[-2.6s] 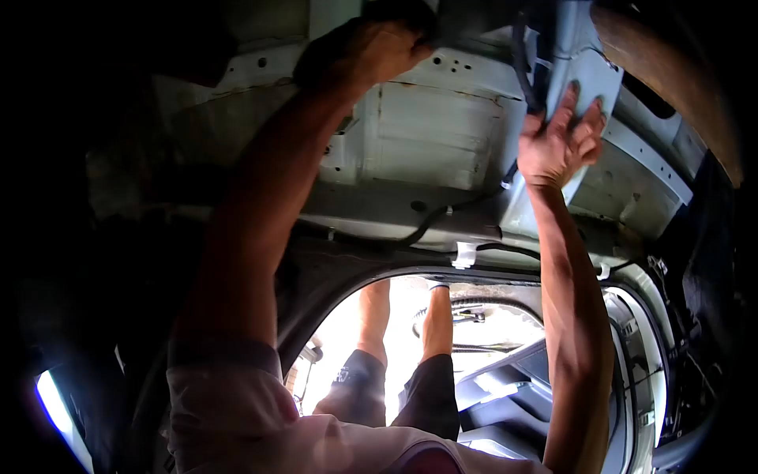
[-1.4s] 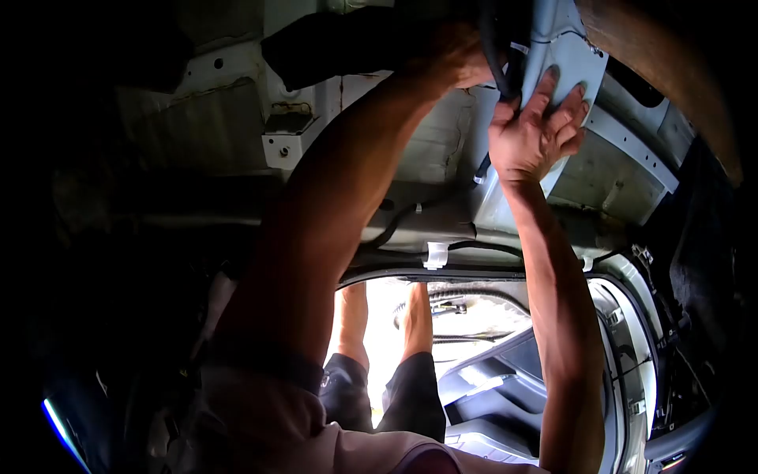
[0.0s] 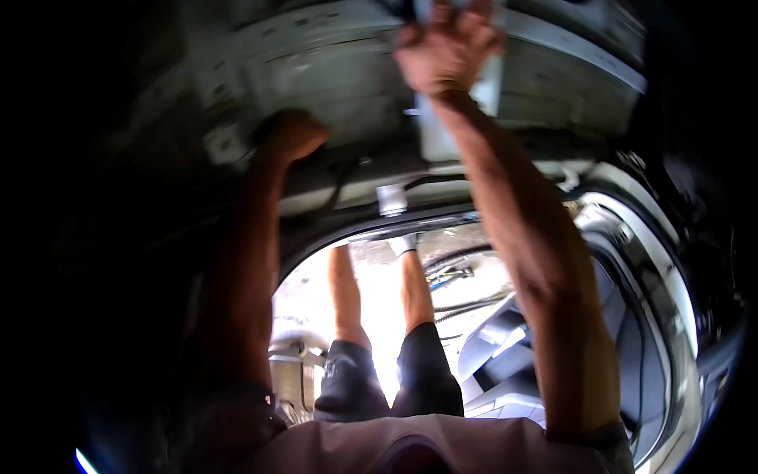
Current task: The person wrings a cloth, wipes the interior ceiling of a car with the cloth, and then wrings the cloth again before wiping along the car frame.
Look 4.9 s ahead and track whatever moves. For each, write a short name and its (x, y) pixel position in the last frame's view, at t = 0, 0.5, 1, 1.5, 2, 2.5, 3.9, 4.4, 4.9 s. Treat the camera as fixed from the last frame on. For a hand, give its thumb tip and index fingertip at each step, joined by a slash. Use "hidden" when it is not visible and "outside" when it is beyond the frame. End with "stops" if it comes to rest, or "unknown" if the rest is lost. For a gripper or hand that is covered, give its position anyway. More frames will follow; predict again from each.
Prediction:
dark gray cloth: (282, 124) (310, 158) (499, 324) (511, 378) (484, 384) (480, 386) (467, 396) (458, 407) (484, 418)
left hand: (314, 135)/(309, 136) (309, 111)/(323, 121) (540, 383)/(538, 340) (511, 406)/(497, 400) (439, 369)/(476, 345) (456, 376)/(464, 366) (495, 374)/(486, 356) (490, 402)/(486, 384) (481, 423)/(483, 415)
right hand: (417, 26)/outside (422, 29)/outside (506, 286)/(463, 260) (542, 342)/(532, 338) (512, 389)/(508, 372) (503, 398)/(502, 388) (493, 382)/(484, 377) (497, 387)/(495, 366) (496, 378)/(471, 377)

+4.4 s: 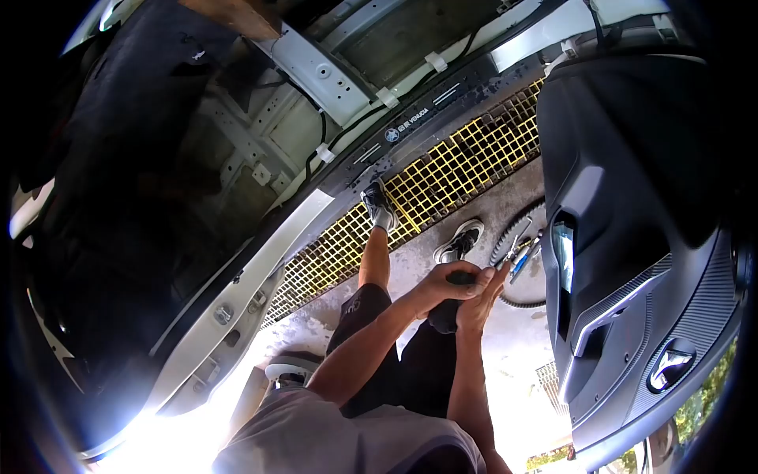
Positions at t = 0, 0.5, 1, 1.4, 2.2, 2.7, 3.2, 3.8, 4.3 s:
dark gray cloth: (447, 312) (506, 337) hidden hidden (466, 231) (464, 227) (458, 227) (432, 229) (396, 225)
left hand: (476, 289)/(481, 277) (501, 343)/(506, 335) (439, 340)/(444, 332) (473, 326)/(464, 317) (481, 219)/(480, 218) (457, 204)/(463, 213) (443, 211)/(450, 216) (422, 220)/(425, 222) (385, 219)/(389, 213)
right hand: (490, 272)/(508, 265) (489, 265)/(448, 267) (434, 298)/(417, 300) (464, 271)/(452, 276) (468, 226)/(464, 230) (473, 218)/(466, 221) (464, 214)/(464, 220) (429, 216)/(435, 215) (410, 232)/(414, 216)

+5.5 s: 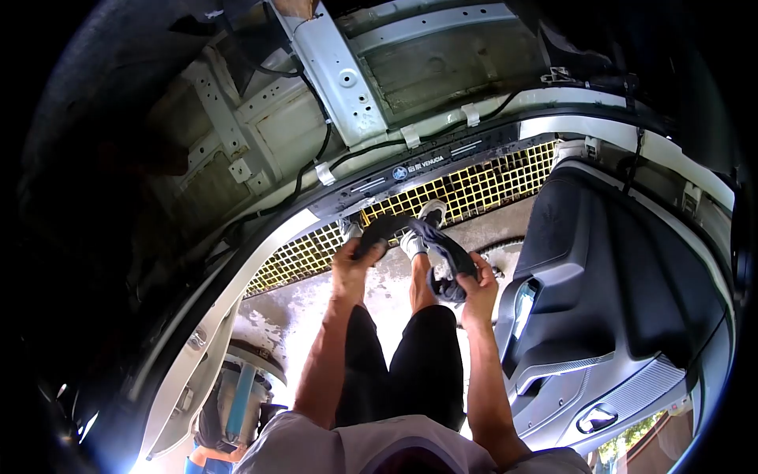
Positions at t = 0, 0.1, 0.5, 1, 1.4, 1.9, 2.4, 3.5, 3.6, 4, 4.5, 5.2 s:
dark gray cloth: (429, 235) (415, 254) (429, 301) (436, 281) (449, 283) (445, 269) (449, 259) (496, 157) (506, 143) (516, 118) (467, 193) (432, 84)
left hand: (379, 245)/(376, 243) (366, 248)/(365, 246) (431, 353)/(432, 336) (437, 280)/(424, 258) (440, 302)/(432, 302) (442, 312)/(427, 301) (391, 271)/(390, 277) (461, 89)/(445, 100) (468, 54)/(457, 69) (448, 68)/(440, 79) (392, 158)/(389, 171) (380, 103)/(378, 114)
right hand: (458, 276)/(470, 254) (469, 281)/(476, 260) (437, 310)/(444, 262) (434, 309)/(428, 299) (441, 295)/(435, 289) (459, 288)/(444, 292) (495, 297)/(493, 272) (593, 194)/(608, 173) (612, 179)/(624, 160) (596, 166)/(606, 148) (568, 205)/(582, 185) (506, 127)/(507, 111)

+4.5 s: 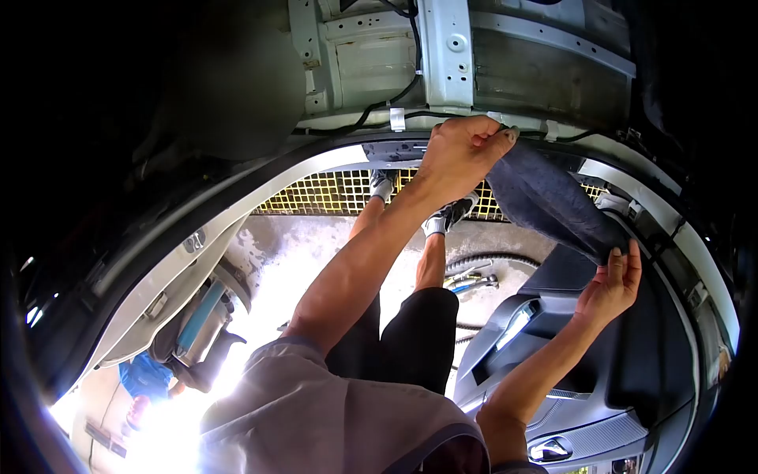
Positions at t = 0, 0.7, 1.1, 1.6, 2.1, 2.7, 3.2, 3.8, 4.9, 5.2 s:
dark gray cloth: (551, 199) (541, 89) (527, 98) (516, 71) (512, 74) (506, 72) (494, 56) (499, 77) (512, 67) (514, 67)
left hand: (512, 136)/(498, 145) (494, 81)/(485, 89) (494, 89)/(485, 90) (471, 21)/(454, 1) (465, 26)/(447, 1) (470, 30)/(452, 2) (467, 32)/(451, 3) (468, 29)/(452, 0) stops
right hand: (617, 250)/(633, 239) (582, 158)/(588, 145) (580, 134)/(583, 125) (554, 88)/(561, 82) (471, 73)/(477, 53) (500, 86)/(494, 77) (477, 63)/(476, 56) (499, 83)/(510, 90) (480, 81)/(479, 83) (483, 82)/(483, 67)

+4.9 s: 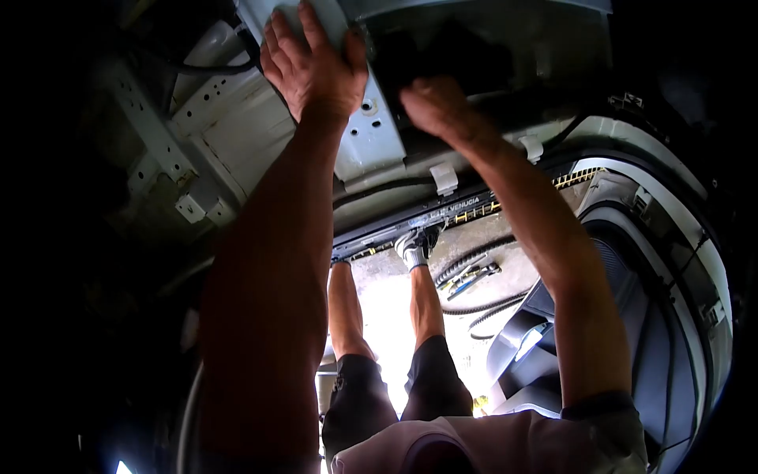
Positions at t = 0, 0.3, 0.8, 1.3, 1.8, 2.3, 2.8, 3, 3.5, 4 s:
dark gray cloth: (444, 59) (448, 57) (417, 31) (549, 12) outside outside outside outside (563, 37) (522, 49)
right hand: (403, 101)/(403, 105) (408, 99)/(400, 76) (391, 49)/(378, 36) (555, 19)/(561, 4) outside outside outside outside (555, 51)/(578, 32) (507, 75)/(510, 68)

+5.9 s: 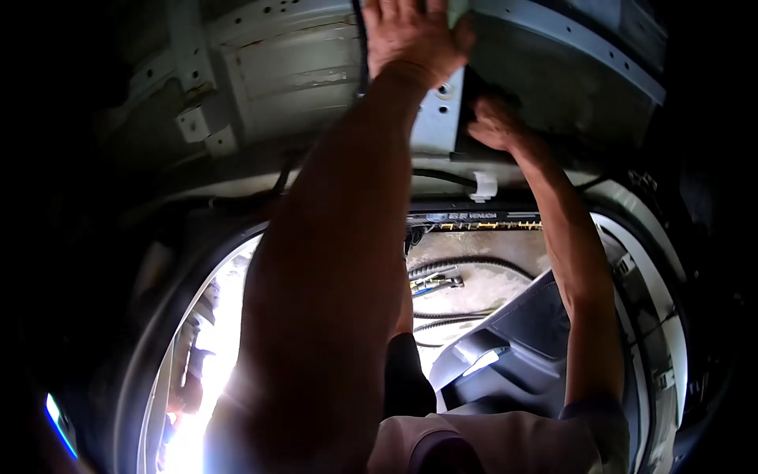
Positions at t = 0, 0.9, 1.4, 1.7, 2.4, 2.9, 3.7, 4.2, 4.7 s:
dark gray cloth: (483, 97) (477, 176) (247, 95) (290, 58) (295, 98) (306, 53) (263, 92) (248, 63) (291, 102)
left hand: (466, 19)/outside (378, 104)/(372, 69) (268, 177)/(249, 151) (345, 60)/(344, 26) (339, 116)/(342, 114) (353, 49)/(335, 16) (272, 106)/(275, 79) (288, 41)/(254, 34) (330, 113)/(322, 88)
right hand: (478, 126)/(480, 117) (522, 161)/(509, 129) (362, 46)/(403, 18) (400, 0)/outside (394, 2)/outside (392, 3)/outside (395, 5)/outside (393, 1)/outside (393, 1)/outside

